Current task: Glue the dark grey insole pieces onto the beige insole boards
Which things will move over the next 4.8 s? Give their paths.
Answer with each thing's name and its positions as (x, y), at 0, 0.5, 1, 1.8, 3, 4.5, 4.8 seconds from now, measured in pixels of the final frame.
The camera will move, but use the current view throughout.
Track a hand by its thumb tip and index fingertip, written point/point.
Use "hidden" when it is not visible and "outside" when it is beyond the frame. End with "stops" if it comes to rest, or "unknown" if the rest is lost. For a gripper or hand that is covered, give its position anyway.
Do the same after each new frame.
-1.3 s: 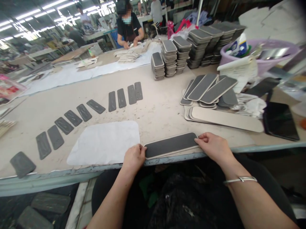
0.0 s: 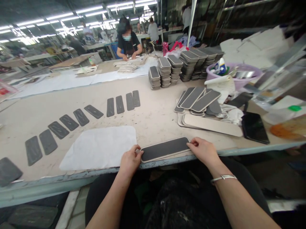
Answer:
dark grey insole piece: (165, 149) (166, 148) (164, 149) (167, 146) (166, 98) (178, 95) (178, 95)
beige insole board: (165, 151) (166, 150) (163, 150) (167, 148) (166, 99) (178, 96) (178, 96)
beige insole board: (212, 125) (212, 125) (212, 125) (212, 125) (212, 125) (172, 148) (169, 149)
left hand: (142, 151)/(140, 150) (141, 151)/(140, 150) (141, 151)/(140, 150) (165, 162)/(160, 144) (182, 91)/(174, 94) (148, 124)/(147, 123) (138, 107)/(137, 108)
right hand: (189, 144)/(191, 146) (191, 140)/(192, 143) (169, 159)/(168, 143) (176, 152)/(179, 138) (173, 170)/(167, 153) (172, 157)/(170, 147) (172, 159)/(170, 145)

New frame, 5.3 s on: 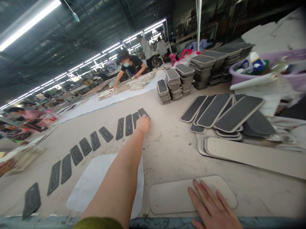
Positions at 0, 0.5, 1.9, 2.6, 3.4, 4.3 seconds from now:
dark grey insole piece: (144, 115) (164, 155) (189, 197) (188, 199) (187, 199) (187, 203)
left hand: (150, 121)/(149, 121) (137, 159)/(139, 158) (154, 193)/(150, 198) (154, 219)/(157, 207) (156, 215)/(159, 212) (157, 216)/(160, 217)
right hand: (197, 216)/(189, 192) (223, 191)/(218, 171) (228, 189)/(230, 181) (227, 189)/(229, 176) (229, 190)/(227, 175) (237, 190)/(235, 173)

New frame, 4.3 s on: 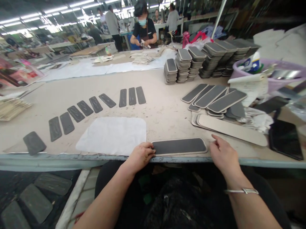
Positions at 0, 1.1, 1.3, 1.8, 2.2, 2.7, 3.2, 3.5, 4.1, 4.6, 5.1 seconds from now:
dark grey insole piece: (179, 146) (172, 143) (177, 142) (173, 143) (165, 143) (167, 145) (177, 163) (179, 165) (182, 159) (182, 161) (182, 154)
beige insole board: (179, 148) (179, 148) (179, 148) (183, 146) (179, 147) (178, 150) (189, 171) (190, 172) (189, 164) (187, 164) (187, 156)
left hand: (156, 154)/(157, 156) (160, 140)/(160, 131) (179, 147)/(178, 131) (177, 143)/(175, 136) (178, 146)/(174, 141) (191, 154)/(184, 148) (203, 165)/(199, 163) (209, 167)/(202, 165) (207, 172)/(205, 174) (204, 194)/(201, 190) (205, 159)/(200, 160)
right hand: (211, 142)/(212, 135) (188, 150)/(195, 138) (188, 150)/(195, 138) (233, 139)/(239, 129) (217, 140)/(219, 132) (204, 141)/(208, 133) (209, 144)/(203, 140) (213, 142)/(206, 143) (214, 140)/(210, 146) (225, 137)/(219, 148) (246, 139)/(226, 133)

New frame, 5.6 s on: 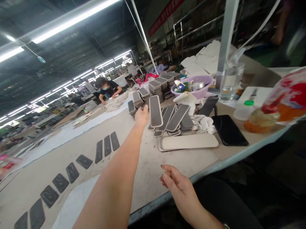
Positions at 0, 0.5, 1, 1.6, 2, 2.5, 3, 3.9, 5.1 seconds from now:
dark grey insole piece: (115, 141) (115, 141) (115, 141) (113, 142) (115, 139) (138, 184) (155, 176) (160, 173) (156, 174)
beige insole board: (190, 141) (194, 141) (158, 175) (151, 175) (134, 197) stops
left hand: (150, 108)/(149, 110) (179, 152)/(179, 137) (150, 192)/(149, 170) (119, 150)/(117, 150) (113, 149)/(114, 148) (103, 207)/(104, 207) (130, 188)/(130, 190) (137, 186)/(136, 191) (136, 193)/(139, 194)
right hand: (165, 175)/(161, 169) (157, 191)/(152, 183) (160, 189)/(159, 172) (163, 194)/(160, 175) (160, 183)/(159, 170) (167, 163)/(167, 160) (176, 163)/(177, 159) (178, 164)/(182, 164) (173, 162)/(178, 152)

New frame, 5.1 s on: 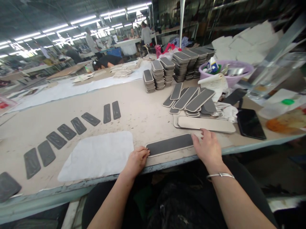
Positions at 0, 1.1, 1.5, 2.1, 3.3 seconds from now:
dark grey insole piece: (170, 144) (175, 143) (167, 143) (157, 149) (171, 94)
beige insole board: (170, 146) (170, 146) (170, 146) (171, 151) (172, 95)
left hand: (149, 153)/(151, 155) (177, 153)/(173, 138) (159, 156)/(156, 143) (162, 157)/(155, 152) (193, 131)/(195, 116)
right hand: (191, 136)/(197, 130) (180, 145)/(187, 134) (180, 144)/(187, 133) (181, 153)/(178, 139) (172, 173)/(162, 164)

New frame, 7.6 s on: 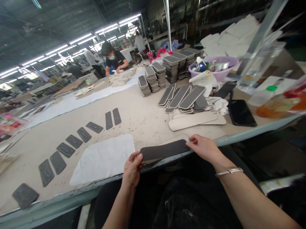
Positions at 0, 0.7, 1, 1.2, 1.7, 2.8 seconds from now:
dark grey insole piece: (164, 151) (162, 139) (152, 127) (160, 130) (159, 131) (164, 151)
beige insole board: (166, 142) (163, 150) (165, 152) stops
left hand: (143, 154)/(139, 153) (140, 127)/(136, 122) (129, 123)/(124, 116) (133, 127)/(129, 120) (132, 138)/(127, 132) (145, 160)/(141, 157)

